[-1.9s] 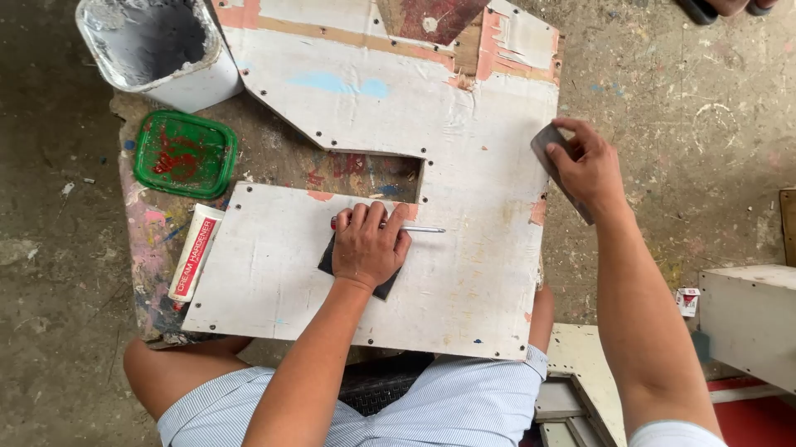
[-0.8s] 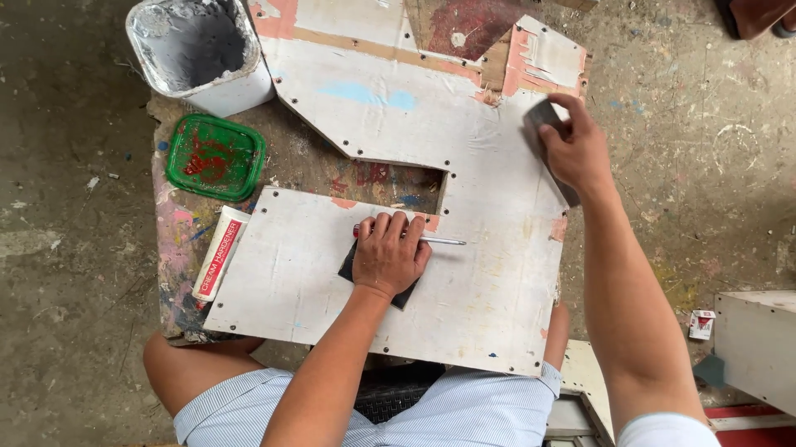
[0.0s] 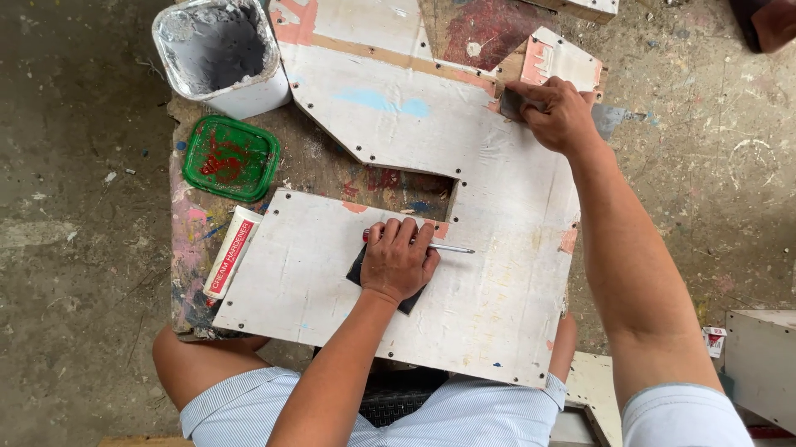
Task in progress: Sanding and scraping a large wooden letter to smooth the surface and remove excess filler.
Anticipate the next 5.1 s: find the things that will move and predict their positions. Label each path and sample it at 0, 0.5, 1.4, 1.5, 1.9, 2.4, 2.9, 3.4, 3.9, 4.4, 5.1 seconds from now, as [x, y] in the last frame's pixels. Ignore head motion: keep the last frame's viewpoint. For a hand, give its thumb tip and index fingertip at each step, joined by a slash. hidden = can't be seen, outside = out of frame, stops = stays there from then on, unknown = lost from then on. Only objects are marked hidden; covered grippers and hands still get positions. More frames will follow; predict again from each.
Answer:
flat metal scraper blade: [566, 113] [559, 118] [503, 185] [501, 184] [516, 169] [578, 181] [515, 207] [521, 184] [502, 189] [497, 188] [513, 171]
right hand: [532, 104]/[508, 84] [524, 114]/[514, 84] [510, 145]/[525, 138] [509, 141]/[524, 135] [516, 125]/[533, 114] [599, 210]/[626, 206] [511, 227]/[525, 202] [514, 199]/[548, 171] [511, 169]/[505, 189] [509, 166]/[503, 182] [531, 143]/[507, 155]

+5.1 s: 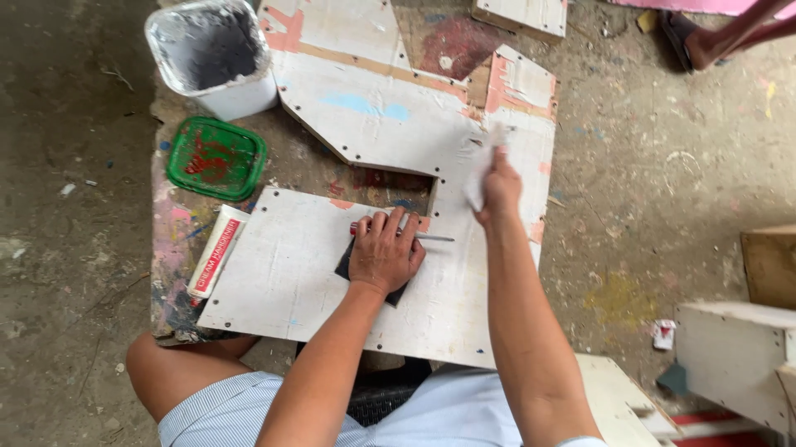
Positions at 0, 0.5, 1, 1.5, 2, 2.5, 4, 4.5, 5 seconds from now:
flat metal scraper blade: [486, 170] [470, 186] [472, 171] [479, 160] [504, 152] [515, 109] [515, 132] [497, 159] [522, 146]
right hand: [501, 145]/[480, 156] [485, 165]/[479, 185] [488, 146]/[479, 167] [483, 135]/[487, 157] [494, 133]/[510, 142] [498, 111]/[493, 90] [495, 125]/[499, 105] [479, 157]/[481, 136] [502, 133]/[507, 115]

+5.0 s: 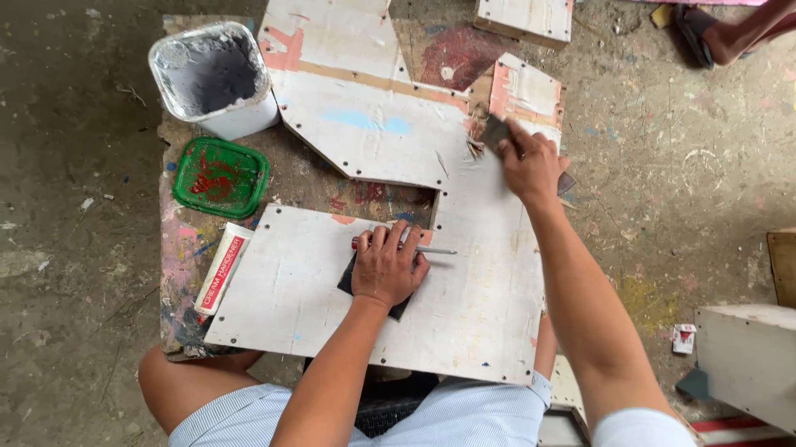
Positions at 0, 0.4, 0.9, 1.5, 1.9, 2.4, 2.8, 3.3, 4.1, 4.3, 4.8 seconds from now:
flat metal scraper blade: [525, 154] [513, 166] [526, 167] [500, 155] [490, 203] [478, 190] [478, 190] [478, 190] [478, 190] [478, 190] [485, 195]
right hand: [504, 141]/[510, 122] [495, 158]/[501, 135] [510, 155]/[520, 135] [490, 147]/[495, 124] [491, 179]/[496, 193] [466, 136]/[478, 152] [465, 126]/[467, 157] [447, 145]/[442, 122] [495, 83]/[487, 78] [597, 139]/[633, 84] [480, 208]/[495, 185]

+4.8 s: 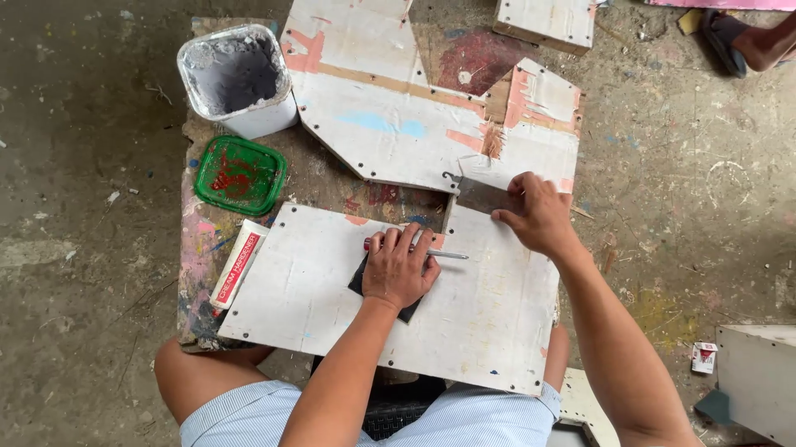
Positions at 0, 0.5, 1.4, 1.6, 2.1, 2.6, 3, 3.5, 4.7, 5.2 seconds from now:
flat metal scraper blade: [500, 201] [528, 141] [527, 150] [523, 144] [522, 149] [528, 173] [525, 169] [525, 169] [489, 200] [488, 204]
right hand: [495, 214]/[510, 191] [508, 142]/[516, 121] [509, 154]/[515, 133] [505, 149]/[512, 129] [504, 155]/[513, 135] [511, 176]/[516, 156] [503, 171]/[511, 150] [502, 172]/[513, 154] [499, 213]/[483, 190] [494, 212]/[481, 185]

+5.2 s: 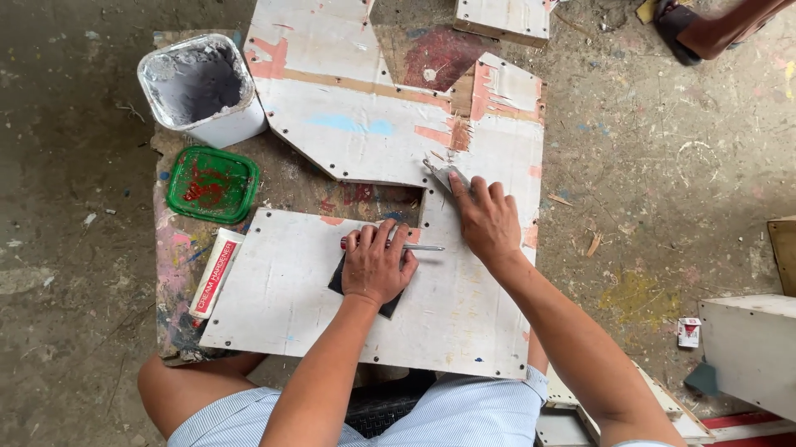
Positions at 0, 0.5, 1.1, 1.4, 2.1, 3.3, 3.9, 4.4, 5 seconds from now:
flat metal scraper blade: [458, 194] [456, 195] [490, 184] [459, 199] [467, 196] [461, 184] [460, 194] [461, 179] [455, 197]
right hand: [468, 203]/[453, 178] [448, 209]/[458, 185] [487, 171]/[486, 169] [447, 211]/[455, 191] [458, 206]/[461, 186] [449, 191]/[454, 177] [450, 203]/[460, 184] [455, 173]/[463, 163] [449, 208]/[448, 193]

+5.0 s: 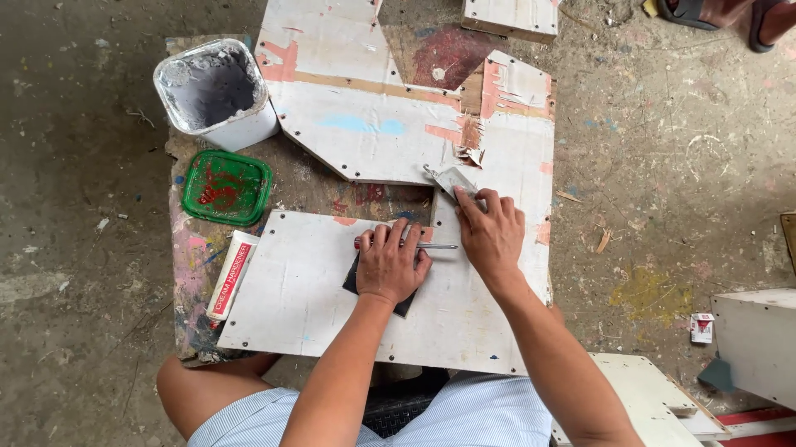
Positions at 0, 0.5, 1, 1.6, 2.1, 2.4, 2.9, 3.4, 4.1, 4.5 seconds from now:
flat metal scraper blade: [466, 196] [473, 176] [531, 149] [501, 146] [547, 151] [546, 207] [500, 199] [483, 197] [497, 176] [491, 192]
right hand: [460, 207]/[459, 192] [466, 186]/[466, 174] [545, 144]/[538, 147] [489, 142]/[484, 127] [538, 149]/[542, 143] [591, 210]/[566, 208] [511, 238]/[514, 194] [476, 224]/[482, 197] [508, 199]/[498, 180] [507, 217]/[491, 198]

